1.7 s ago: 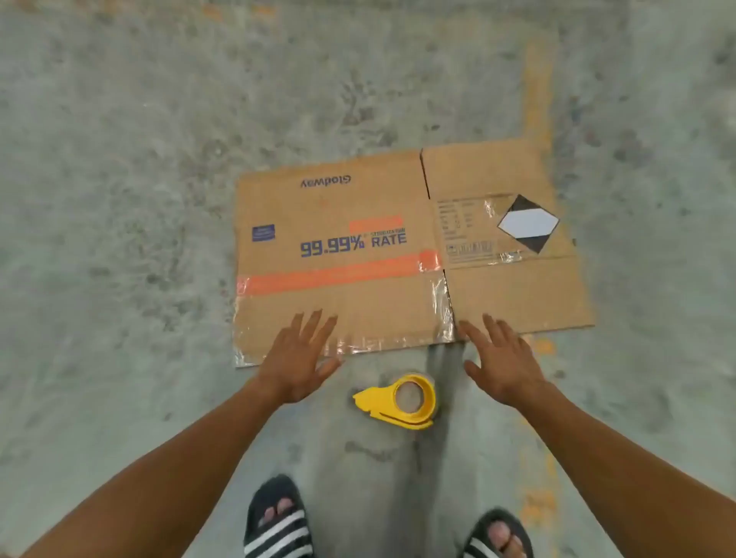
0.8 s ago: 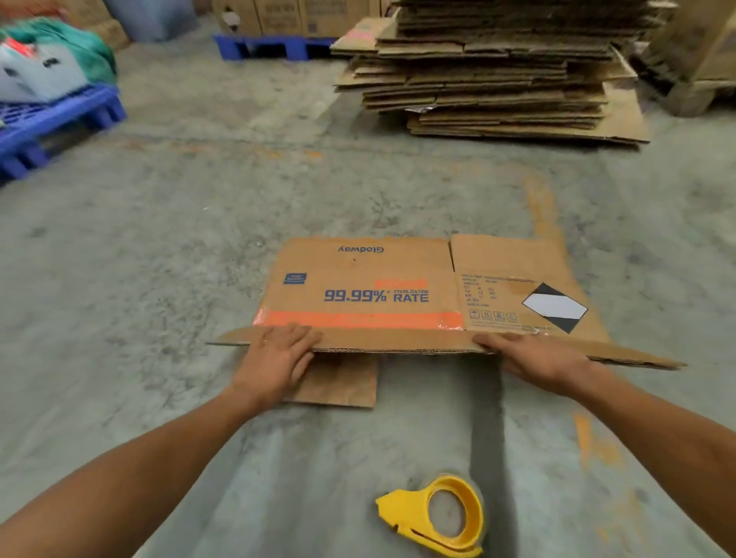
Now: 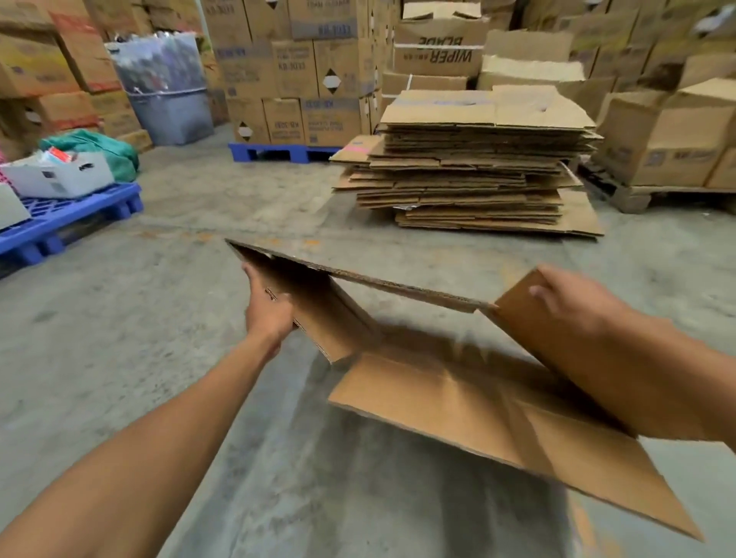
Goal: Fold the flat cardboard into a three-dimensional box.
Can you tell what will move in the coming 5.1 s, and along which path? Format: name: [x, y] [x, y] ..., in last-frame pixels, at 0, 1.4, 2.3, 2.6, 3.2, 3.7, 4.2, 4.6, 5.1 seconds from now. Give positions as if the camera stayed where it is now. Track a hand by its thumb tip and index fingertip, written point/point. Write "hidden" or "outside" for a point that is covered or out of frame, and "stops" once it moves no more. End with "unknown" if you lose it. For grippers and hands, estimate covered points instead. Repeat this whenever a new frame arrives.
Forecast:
brown cardboard box with orange stripe: [460, 368] [442, 328] [446, 339] [442, 353] [444, 364] [446, 366] [445, 357] [441, 353] [449, 359]
left hand: [282, 296]/[241, 258] [325, 252]/[301, 201] [338, 290]/[322, 207] [363, 341]/[362, 275] [376, 365]/[373, 334] [379, 365]/[373, 340] [378, 295]/[369, 330] [341, 263]/[352, 267] [347, 307]/[346, 288]
right hand: [530, 287]/[525, 286] [581, 214]/[565, 240] [546, 252]/[534, 212] [470, 238]/[470, 220] [510, 329]/[511, 307] [492, 213]/[499, 177] [468, 292]/[488, 313] [481, 244]/[492, 292] [542, 323]/[550, 302]

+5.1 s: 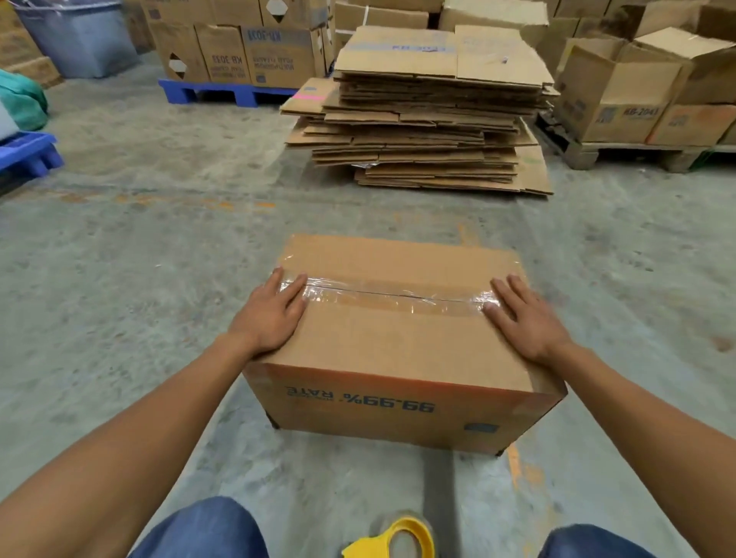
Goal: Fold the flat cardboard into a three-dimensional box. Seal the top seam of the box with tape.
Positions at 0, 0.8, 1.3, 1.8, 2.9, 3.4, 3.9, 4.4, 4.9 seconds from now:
brown cardboard box with orange stripe: [403, 345] [450, 428] [460, 437] [449, 446] [445, 451] stops
yellow tape dispenser: [393, 542] [393, 542] [393, 542] [387, 556] [410, 391] [485, 369] [478, 376] [445, 374] [412, 335]
left hand: [304, 296]/[302, 274] [351, 344]/[337, 321] [364, 349]/[360, 314] [362, 348]/[360, 314] [336, 298]/[347, 294] [409, 323]/[419, 353] [413, 346]/[418, 362] [365, 356]/[371, 357] [285, 313]/[286, 315]
right hand: [487, 305]/[495, 282] [546, 352]/[551, 329] [354, 516]/[342, 505] outside/[354, 550] [418, 355]/[378, 333] [516, 341]/[457, 304] [497, 348]/[442, 317] [439, 361]/[402, 335] [393, 324]/[365, 307]

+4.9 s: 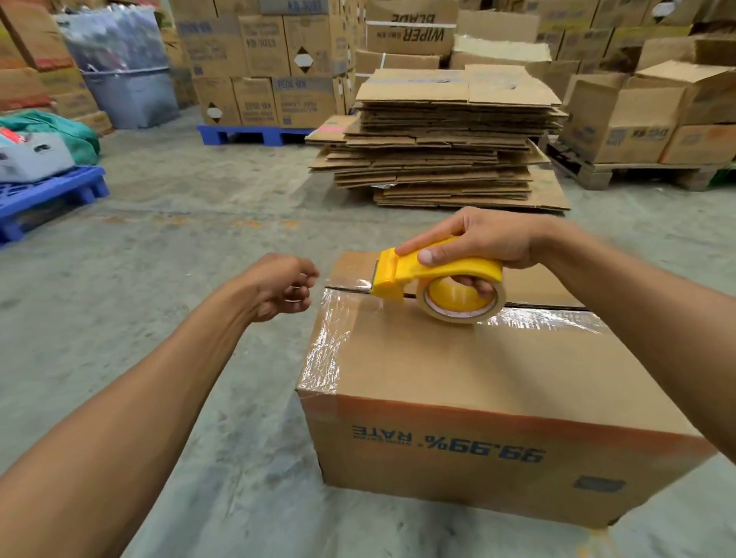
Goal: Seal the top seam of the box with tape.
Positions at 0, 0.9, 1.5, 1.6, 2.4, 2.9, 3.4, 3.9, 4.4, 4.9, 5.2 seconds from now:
brown cardboard box with orange stripe: [489, 385] [489, 385] [472, 380] [473, 380] [513, 388] [528, 398] [509, 382] [446, 369] [474, 378] [509, 370] [492, 365]
yellow tape dispenser: [443, 284] [421, 286] [419, 288] [420, 287] [502, 299] [563, 313] [560, 313] [479, 292] [620, 309] [701, 318] [703, 322]
left hand: [317, 276]/[318, 276] [316, 302]/[321, 303] [313, 286]/[306, 260] [347, 291]/[345, 250] [385, 325]/[368, 283] [387, 330]/[371, 287] [486, 345]/[469, 296] [408, 315]/[410, 280] [423, 324]/[426, 289] [542, 333]/[534, 281] [595, 350]/[579, 303]
right hand: [426, 260]/[397, 253] [394, 282]/[376, 273] [393, 282]/[377, 274] [392, 283]/[376, 274] [467, 289]/[445, 287] [524, 303]/[496, 298] [518, 307]/[495, 299] [438, 284]/[424, 279] [582, 296]/[549, 292] [649, 307]/[613, 300] [656, 315]/[613, 301]

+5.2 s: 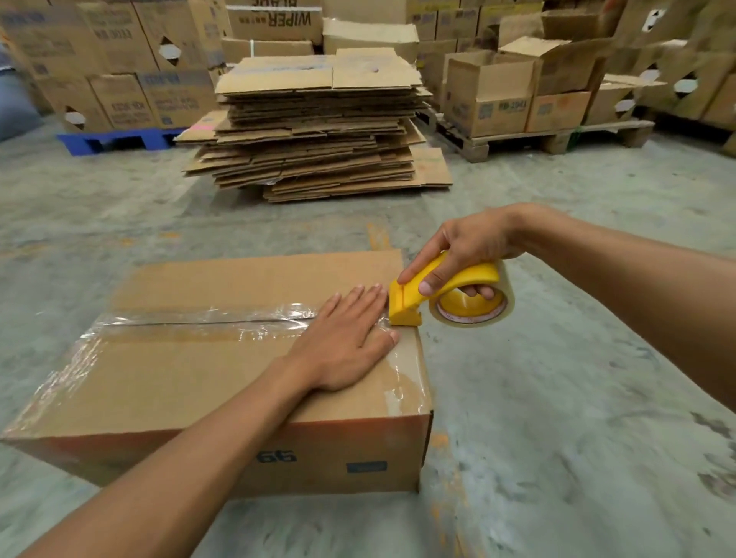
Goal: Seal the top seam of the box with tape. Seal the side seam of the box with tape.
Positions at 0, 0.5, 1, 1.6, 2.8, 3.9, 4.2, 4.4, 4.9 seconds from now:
brown cardboard box with orange stripe: [247, 377] [236, 374] [243, 362] [240, 356] [242, 379] [315, 385] stops
yellow tape dispenser: [454, 292] [514, 308] [492, 305] [500, 314] [478, 296] [451, 266] [457, 269] [460, 275] [455, 290]
left hand: [394, 331]/[388, 286] [397, 334]/[389, 288] [423, 334]/[432, 306] [428, 328]/[437, 310] [410, 420]/[437, 360] [360, 200]/[388, 259] [397, 253]/[402, 265] [385, 261]/[398, 270] [390, 286]/[395, 292]
right hand: [427, 291]/[402, 282] [491, 306]/[464, 293] [450, 299]/[443, 300] [460, 310]/[453, 309] [442, 273]/[446, 260] [469, 200]/[425, 196] [470, 205]/[427, 202] [458, 214]/[425, 211] [444, 235]/[417, 230]

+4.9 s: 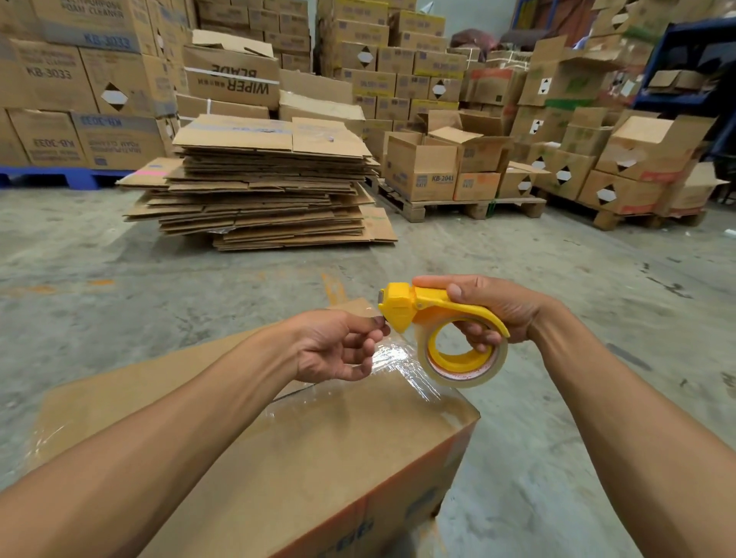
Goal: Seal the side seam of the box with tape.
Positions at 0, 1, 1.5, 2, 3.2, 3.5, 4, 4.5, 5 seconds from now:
brown cardboard box with orange stripe: [270, 443] [270, 443] [270, 443] [270, 443] [284, 432] [274, 438] [273, 454] [258, 469] [257, 491]
yellow tape dispenser: [447, 333] [455, 359] [434, 354] [431, 355] [431, 358] [429, 362] [511, 468] [516, 472] [570, 541]
left hand: [385, 331]/[390, 336] [358, 286]/[357, 291] [345, 294]/[345, 298] [343, 302]/[346, 306] [376, 309]/[391, 300] [379, 324]/[396, 310] [380, 334]/[395, 315] [429, 403]/[460, 382] [432, 410]/[459, 388]
right hand: [441, 288]/[410, 283] [422, 322]/[420, 307] [400, 321]/[400, 306] [396, 322]/[395, 306] [398, 324]/[398, 316] [389, 322]/[398, 340] [475, 416]/[466, 401] [476, 417]/[465, 410] [538, 482]/[513, 447]

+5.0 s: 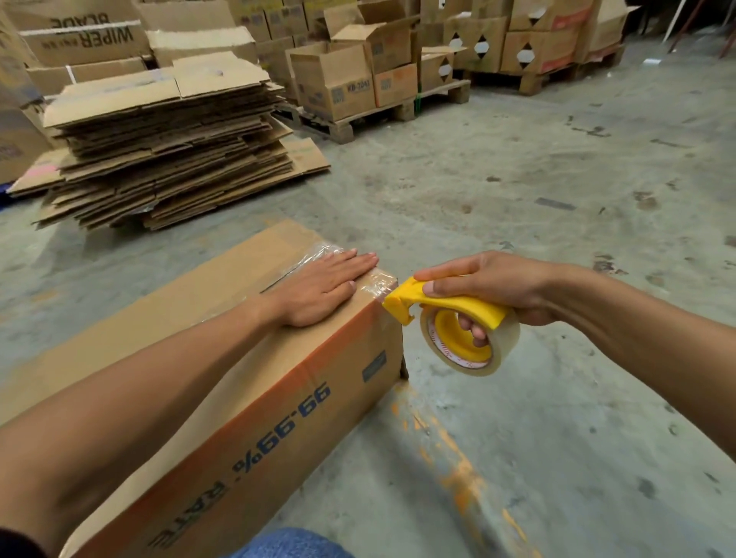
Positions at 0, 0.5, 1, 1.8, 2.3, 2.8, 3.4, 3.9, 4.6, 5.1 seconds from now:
brown cardboard box with orange stripe: [224, 385] [225, 385] [230, 382] [231, 381] [256, 383] [314, 317] [329, 302] stops
yellow tape dispenser: [455, 323] [457, 324] [505, 362] [510, 384] [445, 393] [443, 381] [479, 264] [491, 259] [457, 290] [355, 290]
left hand: [353, 280]/[374, 257] [391, 283]/[383, 268] [391, 283]/[385, 269] [398, 278]/[394, 258] [216, 462]/[223, 386] [328, 319]/[328, 281] [378, 221]/[388, 267] [414, 225]/[420, 262] [375, 292]/[376, 288] [224, 247]/[231, 254]
right hand: [422, 290]/[409, 277] [427, 287]/[414, 288] [469, 344]/[489, 358] [465, 366]/[482, 358] [401, 386]/[404, 379] [398, 363]/[393, 364] [478, 211]/[438, 212] [493, 206]/[446, 205] [439, 242]/[407, 243] [321, 250]/[300, 246]

